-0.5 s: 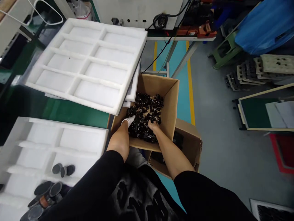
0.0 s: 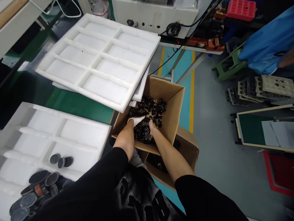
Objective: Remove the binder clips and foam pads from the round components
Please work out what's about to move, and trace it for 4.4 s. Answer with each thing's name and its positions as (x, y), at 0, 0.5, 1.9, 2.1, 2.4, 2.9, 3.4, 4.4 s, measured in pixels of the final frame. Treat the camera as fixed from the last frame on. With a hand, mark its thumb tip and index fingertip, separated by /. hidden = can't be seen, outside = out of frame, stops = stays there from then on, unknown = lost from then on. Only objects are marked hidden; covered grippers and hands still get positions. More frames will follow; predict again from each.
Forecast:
bunch of black binder clips: (148, 123) (155, 117) outside outside outside outside outside outside

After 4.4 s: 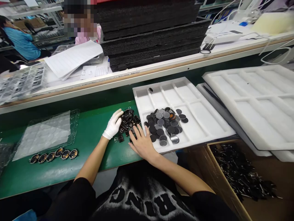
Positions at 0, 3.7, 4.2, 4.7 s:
bunch of black binder clips: hidden outside outside (149, 100)
right hand: (130, 142)/(129, 131) outside outside (152, 106)/(152, 103)

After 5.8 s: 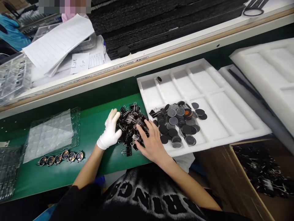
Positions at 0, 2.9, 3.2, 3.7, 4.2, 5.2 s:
bunch of black binder clips: hidden (260, 173) outside hidden (214, 90) (121, 123)
left hand: (122, 130)/(119, 113) outside/(278, 174) outside unknown
right hand: (138, 140)/(137, 126) (286, 177)/(271, 172) outside unknown

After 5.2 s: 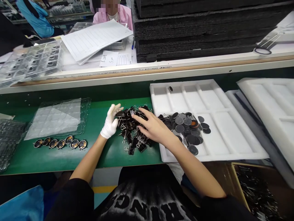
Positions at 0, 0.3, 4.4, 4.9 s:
group of round black and orange components: (61, 143) (61, 143) (106, 133) (105, 127)
left hand: (117, 120)/(116, 104) (113, 111)/(123, 106) (102, 132)/(100, 121) (89, 134)/(86, 129)
right hand: (141, 125)/(133, 116) (186, 148)/(198, 138) unknown

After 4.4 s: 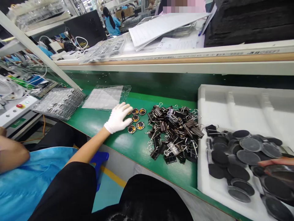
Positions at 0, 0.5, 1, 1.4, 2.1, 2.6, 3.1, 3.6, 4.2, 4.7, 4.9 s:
group of round black and orange components: (136, 120) (138, 113) stops
round black and orange component: (131, 129) (132, 129) (134, 125) (177, 126) (197, 125) (193, 146) (214, 159) (195, 145) (202, 153) (219, 139) (217, 140)
round dark foam pads: hidden hidden hidden (202, 142) (204, 132) (196, 144) (220, 158) (203, 144) (206, 150) (223, 138) (221, 139)
black binder clip: hidden hidden hidden hidden hidden hidden (181, 112) (197, 133) (192, 142) (205, 135) (205, 137)
left hand: (131, 118)/(133, 108) (121, 116)/(120, 111) (141, 127)/(137, 126) (172, 127)/(162, 131) (196, 122)/(190, 128) (196, 148)/(182, 142) (182, 112)/(174, 109) (196, 122)/(182, 132) (190, 150)/(169, 137) (193, 136)/(173, 134) (194, 138)/(174, 136)

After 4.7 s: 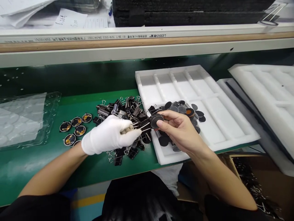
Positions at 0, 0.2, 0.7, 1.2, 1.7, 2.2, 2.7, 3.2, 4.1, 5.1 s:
round black and orange component: (157, 121) (156, 123) (178, 115) (168, 119) (151, 125) (156, 125) (158, 126) (157, 130) (155, 92) (153, 72)
round dark foam pads: (157, 122) (157, 123) (178, 115) (168, 119) (151, 125) (157, 126) (158, 127) (158, 130) (155, 92) (153, 73)
black binder clip: (146, 125) (147, 127) (171, 123) (166, 131) (157, 140) hidden hidden hidden (162, 92) (157, 72)
black binder clip: hidden hidden hidden (140, 106) (136, 122) (140, 129) (146, 132) (148, 134) (152, 90) (149, 72)
left hand: (138, 131)/(121, 138) (140, 132)/(123, 140) (133, 108)/(126, 114) (136, 100)/(124, 112) (140, 131)/(118, 135) (133, 133)/(114, 137) (137, 135)/(119, 141) (141, 140)/(123, 144) (151, 91)/(145, 94) (138, 87)/(134, 82)
right hand: (156, 124)/(154, 116) (154, 125)/(153, 117) (177, 111)/(170, 113) (166, 118)/(158, 117) (148, 130)/(142, 126) (151, 135)/(150, 130) (155, 132)/(151, 127) (156, 137)/(151, 136) (179, 111)/(181, 86) (204, 90)/(199, 90)

